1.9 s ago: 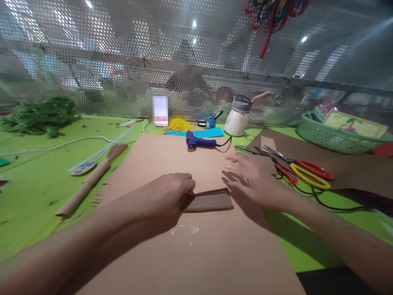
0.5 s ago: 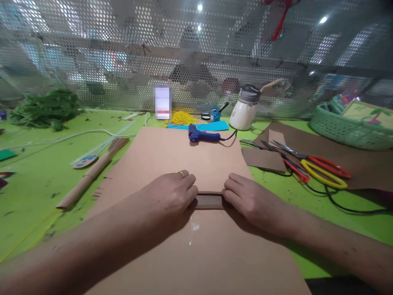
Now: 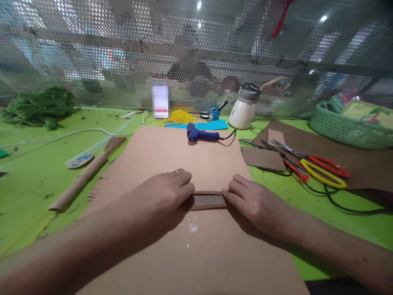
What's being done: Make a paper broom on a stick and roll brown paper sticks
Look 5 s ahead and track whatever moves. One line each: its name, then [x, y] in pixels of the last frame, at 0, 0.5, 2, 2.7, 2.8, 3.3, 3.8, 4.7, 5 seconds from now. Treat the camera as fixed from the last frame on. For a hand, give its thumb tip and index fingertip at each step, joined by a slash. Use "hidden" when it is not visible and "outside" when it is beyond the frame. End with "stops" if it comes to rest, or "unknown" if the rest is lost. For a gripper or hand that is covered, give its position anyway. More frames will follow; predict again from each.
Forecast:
pleated brown paper strip: [206, 200] [205, 199] [208, 205] [209, 203] [208, 202] [208, 201] [207, 201] [246, 217] [218, 223]
left hand: [187, 195]/[185, 204] [188, 192]/[185, 203] [204, 199]/[196, 217] [200, 196]/[191, 212] [198, 195]/[188, 211] [190, 200]/[182, 209] [188, 193]/[177, 206] [205, 198]/[197, 209] [222, 223]/[218, 233]
right hand: [230, 199]/[229, 206] [231, 201]/[227, 205] [214, 200]/[211, 207] [219, 199]/[219, 208] [220, 196]/[222, 207] [228, 189]/[238, 204] [228, 189]/[231, 196] [234, 201]/[213, 185] [234, 225]/[217, 230]

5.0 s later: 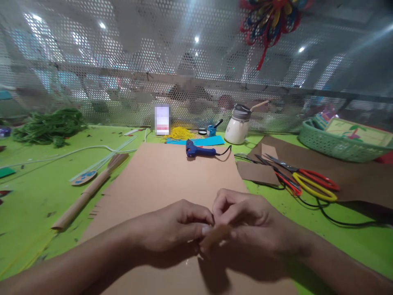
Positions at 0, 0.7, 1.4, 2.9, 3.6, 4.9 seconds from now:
pleated brown paper strip: [216, 237] [209, 212] [208, 214] [205, 214] [205, 213] [208, 222]
left hand: [220, 237]/[217, 248] [206, 209]/[205, 216] [200, 204]/[201, 213] [188, 206]/[185, 218] [186, 209]/[184, 220] [204, 211]/[199, 229]
right hand: [229, 236]/[215, 243] [216, 204]/[211, 214] [214, 205]/[215, 211] [224, 207]/[225, 214] [228, 211]/[231, 221] [215, 213]/[210, 214]

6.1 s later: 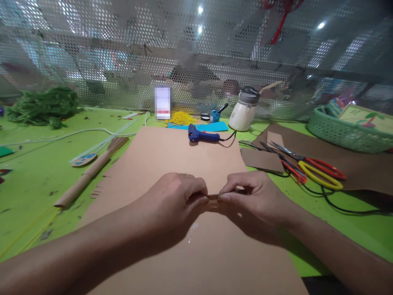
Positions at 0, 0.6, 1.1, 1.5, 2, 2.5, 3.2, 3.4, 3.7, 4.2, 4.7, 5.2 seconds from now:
pleated brown paper strip: [212, 202] [211, 200] [211, 188] [222, 183] [232, 196] [210, 202] [209, 198] [210, 199] [210, 200] [213, 199] [213, 199] [206, 195]
left hand: [207, 196]/[201, 209] [204, 197]/[199, 212] [189, 187]/[187, 197] [206, 188]/[200, 196] [220, 202]/[220, 206] [210, 192]/[211, 202] [202, 191]/[199, 200] [204, 192]/[201, 200] [206, 195]/[200, 203] [200, 195]/[196, 203] [196, 196]/[197, 205] [207, 192]/[200, 217]
right hand: [221, 196]/[221, 202] [220, 198]/[220, 202] [228, 183]/[231, 190] [242, 163]/[231, 163] [229, 195]/[228, 202] [213, 196]/[212, 204] [220, 192]/[218, 198] [217, 193]/[215, 198] [216, 194]/[218, 202] [229, 197]/[230, 204] [235, 201]/[234, 208] [232, 198]/[231, 210]

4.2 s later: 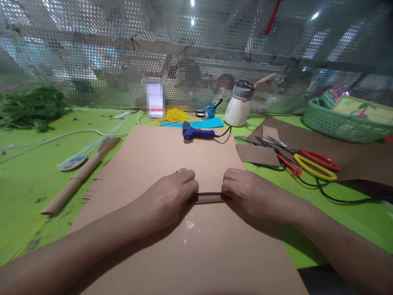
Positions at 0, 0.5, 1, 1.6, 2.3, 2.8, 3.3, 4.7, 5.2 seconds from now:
pleated brown paper strip: [209, 197] [209, 197] [201, 194] [204, 189] [210, 190] [206, 193] [202, 192] [206, 185] [205, 197]
left hand: [195, 194]/[192, 202] [192, 195]/[193, 204] [202, 191]/[195, 216] [200, 192]/[197, 206] [206, 198]/[202, 207] [196, 197]/[192, 209] [184, 194]/[180, 200] [203, 173]/[206, 180] [196, 192]/[196, 204]
right hand: [225, 194]/[226, 201] [231, 197]/[231, 205] [228, 196]/[227, 207] [224, 190]/[215, 185] [215, 192]/[216, 197] [214, 194]/[218, 207] [216, 185]/[223, 200] [216, 191]/[216, 201] [212, 192]/[210, 199]

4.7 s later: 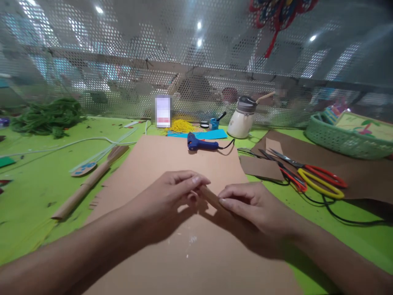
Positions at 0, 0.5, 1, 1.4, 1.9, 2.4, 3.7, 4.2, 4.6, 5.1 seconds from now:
pleated brown paper strip: [211, 197] [210, 209] [209, 208] [207, 209] [209, 208] [209, 206] [211, 206] [213, 205] [209, 205] [212, 199]
left hand: [209, 184]/[211, 191] [200, 204]/[200, 216] [200, 201]/[203, 209] [205, 202]/[206, 212] [198, 204]/[195, 217] [190, 206]/[187, 215] [208, 206]/[200, 223] [212, 212]/[208, 222] [197, 206]/[189, 222] [197, 202]/[192, 217]
right hand: [221, 203]/[220, 213] [217, 204]/[214, 212] [217, 203]/[214, 212] [211, 206]/[213, 212] [221, 207]/[225, 215] [232, 209]/[233, 216] [222, 208]/[215, 203] [218, 208]/[216, 215] [223, 202]/[226, 210] [229, 194]/[235, 198]

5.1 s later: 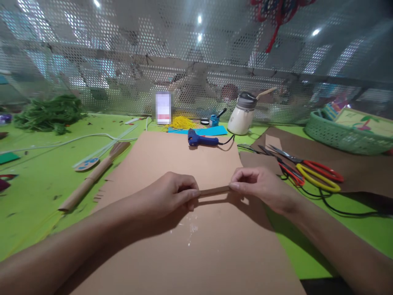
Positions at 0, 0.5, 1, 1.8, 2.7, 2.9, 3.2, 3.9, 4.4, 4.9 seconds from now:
pleated brown paper strip: [212, 192] [214, 168] [199, 191] [210, 207] [209, 205] [210, 204] [210, 204] [208, 199] [196, 197] [204, 191]
left hand: [197, 194]/[192, 209] [194, 166]/[189, 176] [205, 191]/[201, 206] [206, 204]/[207, 213] [198, 205]/[194, 217] [195, 204]/[193, 215] [192, 204]/[188, 212] [182, 195]/[192, 202] [219, 190]/[210, 215] [197, 168]/[196, 195]
right hand: [228, 187]/[233, 191] [234, 182]/[232, 192] [209, 222]/[207, 216] [215, 204]/[212, 209] [223, 206]/[227, 214] [227, 205]/[231, 214] [233, 206]/[237, 214] [236, 203]/[234, 211] [228, 194]/[225, 204] [233, 196]/[228, 203]

